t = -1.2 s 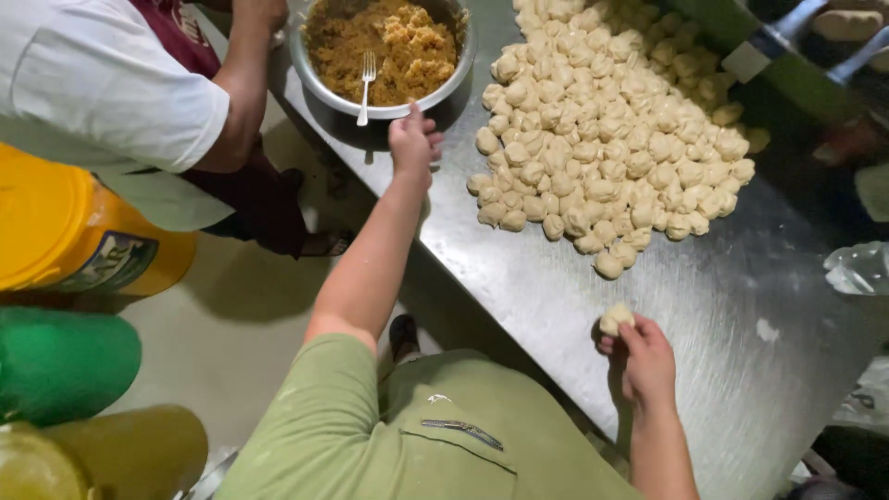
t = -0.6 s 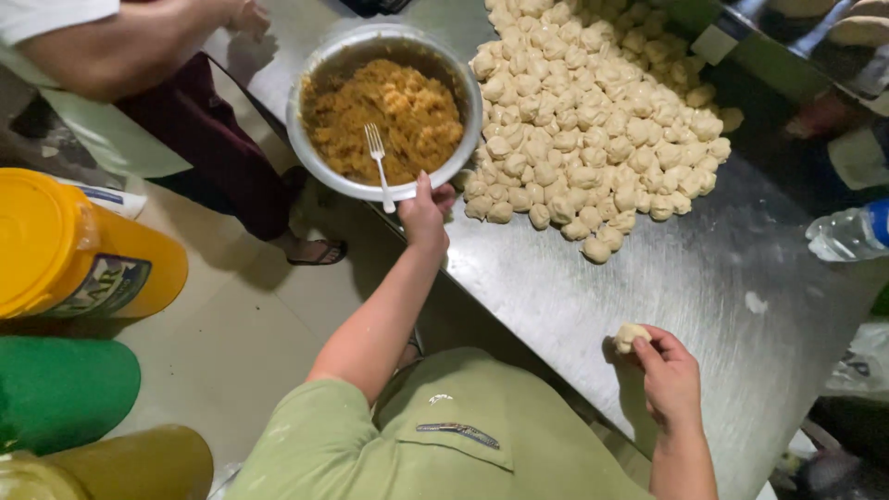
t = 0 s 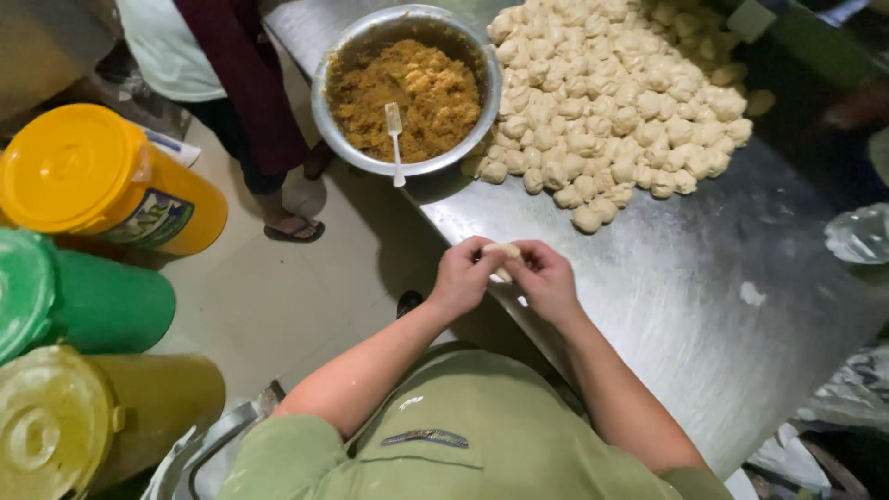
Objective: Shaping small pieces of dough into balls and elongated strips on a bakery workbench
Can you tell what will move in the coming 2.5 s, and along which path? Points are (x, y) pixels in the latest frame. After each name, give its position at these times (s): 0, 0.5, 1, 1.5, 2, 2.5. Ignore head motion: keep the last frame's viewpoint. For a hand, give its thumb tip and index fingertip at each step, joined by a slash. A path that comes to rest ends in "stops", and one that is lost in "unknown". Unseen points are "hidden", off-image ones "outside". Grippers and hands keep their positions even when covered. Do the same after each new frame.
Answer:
small piece of dough: (501, 258) (533, 244) (503, 316) (493, 293) (535, 288) (505, 270)
left hand: (500, 253)/(499, 252) (522, 210)/(514, 237) (509, 285)/(487, 298) (498, 275)/(494, 276) (494, 243)/(503, 232) (538, 284)/(531, 229)
right hand: (505, 269)/(511, 242) (558, 255)/(532, 246) (537, 304)/(514, 292) (492, 300)/(494, 305) (537, 283)/(538, 287) (533, 320)/(497, 293)

